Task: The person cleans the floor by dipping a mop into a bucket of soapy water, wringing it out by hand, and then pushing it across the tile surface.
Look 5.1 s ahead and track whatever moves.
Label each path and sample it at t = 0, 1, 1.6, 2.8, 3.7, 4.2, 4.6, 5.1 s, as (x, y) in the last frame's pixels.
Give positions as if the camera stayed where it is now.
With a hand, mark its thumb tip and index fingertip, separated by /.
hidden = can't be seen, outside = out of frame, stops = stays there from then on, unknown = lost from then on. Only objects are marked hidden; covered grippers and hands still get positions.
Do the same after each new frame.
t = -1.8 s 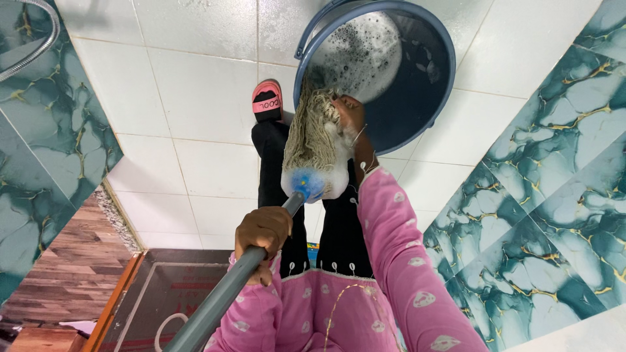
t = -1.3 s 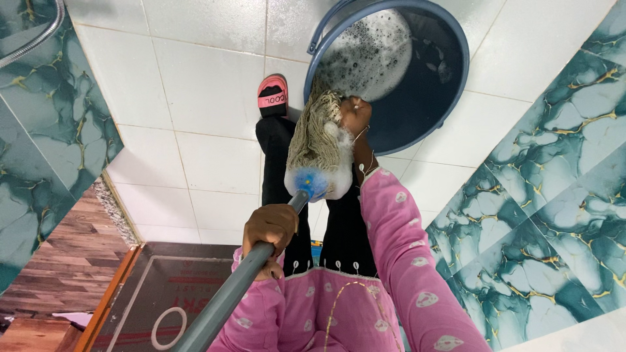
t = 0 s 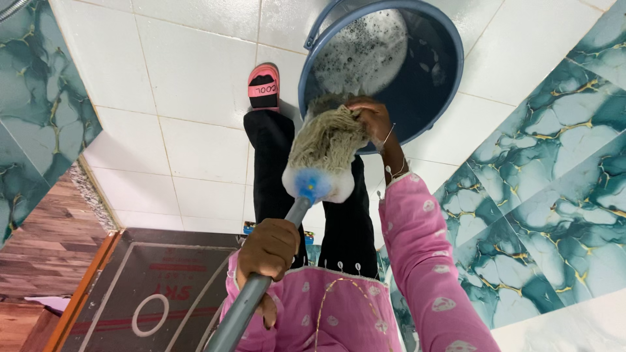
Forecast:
string mop with grey handle: (297, 210) (290, 204) (297, 208) (305, 203) (288, 199) (288, 204) (296, 201) (300, 204)
left hand: (267, 321)/(267, 274) (274, 296)/(268, 258) (270, 292)/(268, 259) (300, 292)/(289, 255) (290, 300)/(283, 258) (268, 304)/(267, 261) (287, 297)/(280, 255) (304, 291)/(291, 260)
right hand: (359, 114)/(349, 103) (335, 108)/(337, 115) (319, 107)/(319, 105) (349, 123)/(349, 126) (341, 108)/(344, 101) (316, 103)/(312, 96) (335, 109)/(346, 111) (330, 107)/(335, 102)

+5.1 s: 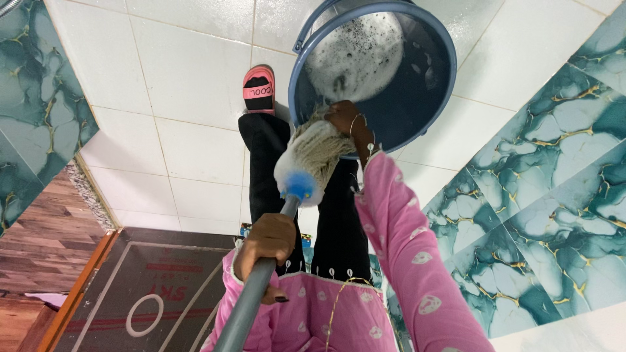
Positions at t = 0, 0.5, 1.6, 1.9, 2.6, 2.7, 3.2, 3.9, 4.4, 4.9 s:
string mop with grey handle: (291, 207) (291, 208) (279, 209) (281, 206) (283, 204) (283, 206) (290, 211) (291, 215) (280, 210) (278, 206)
left hand: (284, 299)/(274, 265) (289, 295)/(274, 265) (265, 301)/(256, 268) (258, 303)/(253, 266) (271, 294)/(259, 263) (268, 300)/(259, 265) (256, 303)/(254, 269) (246, 312)/(250, 276) (228, 296)/(236, 263) (234, 287)/(241, 259)
right hand: (327, 109)/(332, 104) (330, 115)/(324, 113) (337, 109)/(333, 103) (341, 94)/(336, 94) (342, 88)/(343, 96) (347, 94)/(345, 88) (352, 79)/(327, 80) (369, 86)/(353, 83) (344, 91)/(321, 88) (350, 79)/(332, 75)

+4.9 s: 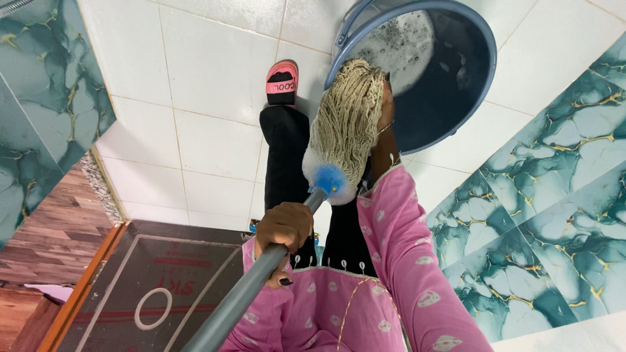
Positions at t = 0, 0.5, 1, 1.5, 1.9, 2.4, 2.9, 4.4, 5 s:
string mop with grey handle: (313, 201) (314, 205) (363, 251) outside outside hidden outside outside outside
left hand: (286, 279)/(286, 252) (299, 299)/(290, 267) outside outside outside (454, 279)/(456, 263) (502, 313)/(478, 292) outside outside
right hand: (382, 78)/(362, 73) (393, 85)/(382, 85) (437, 107)/(431, 93) (500, 203)/(504, 196) (596, 254)/(602, 245) unknown

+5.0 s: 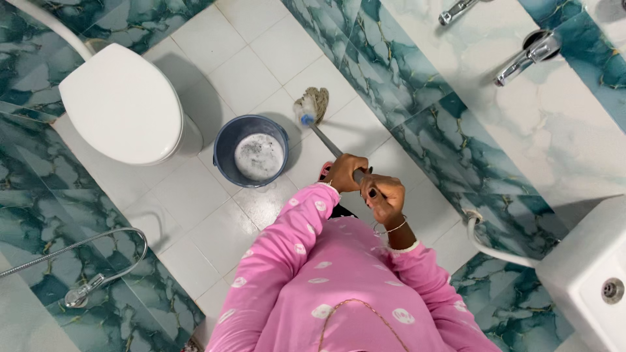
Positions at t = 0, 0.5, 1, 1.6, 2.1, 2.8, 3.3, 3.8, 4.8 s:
string mop with grey handle: (335, 152) (322, 147) (314, 45) (303, 51) (304, 66) outside outside (284, 35) outside
left hand: (371, 182)/(360, 174) (352, 183)/(347, 176) (340, 88)/(335, 82) (335, 88)/(322, 89) (335, 105)/(329, 107) (296, 26)/(299, 26) (329, 20)/(318, 28) (319, 71)/(317, 69) outside
right hand: (372, 194)/(370, 203) (353, 184)/(354, 200) (341, 65)/(342, 79) (318, 99)/(332, 100) (332, 111)/(333, 112) (300, 6)/(301, 8) (328, 11)/(327, 15) (327, 58)/(329, 63) outside

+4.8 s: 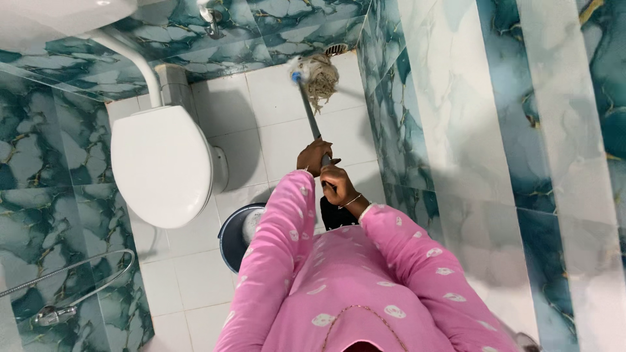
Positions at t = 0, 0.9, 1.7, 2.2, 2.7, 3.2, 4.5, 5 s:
string mop with grey handle: (315, 130) (339, 182) (345, 129) (334, 192) (346, 146) (338, 142) outside outside
left hand: (335, 161)/(330, 156) (356, 208)/(352, 205) (351, 155)/(349, 152) (351, 225)/(345, 220) (361, 182)/(356, 181) (343, 176)/(343, 172) outside outside
right hand: (327, 185)/(328, 182) (348, 244)/(346, 243) (337, 178)/(337, 180) (339, 263)/(339, 263) (352, 212)/(355, 217) (335, 206)/(331, 202) outside outside

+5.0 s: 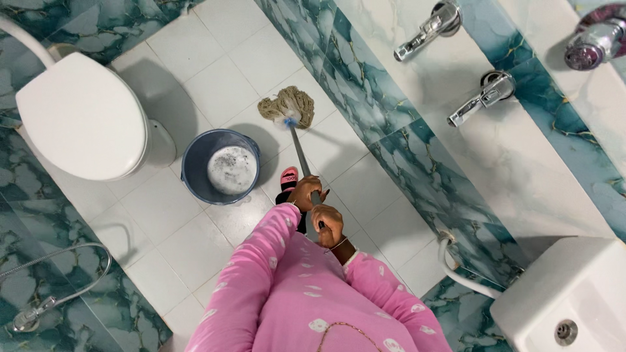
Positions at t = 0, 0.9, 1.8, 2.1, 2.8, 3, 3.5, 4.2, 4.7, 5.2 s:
string mop with grey handle: (303, 164) (303, 105) (321, 143) (306, 99) (285, 67) (314, 98) (379, 182) (319, 232) (316, 222) (367, 233)
left hand: (326, 193)/(315, 195) (329, 147)/(315, 141) (342, 170)/(333, 174) (329, 132)/(323, 135) (307, 116)/(302, 108) (332, 145)/(325, 138) (388, 220)/(382, 212) (312, 260)/(313, 252) (314, 238)/(313, 232) (365, 254)/(357, 252)
right hand: (321, 224)/(320, 227) (317, 163)/(318, 162) (351, 192)/(348, 195) (334, 137)/(333, 147) (303, 121)/(306, 121) (338, 149)/(342, 152) (404, 239)/(403, 243) (280, 282)/(290, 287) (267, 262)/(274, 268) (348, 297)/(355, 303)

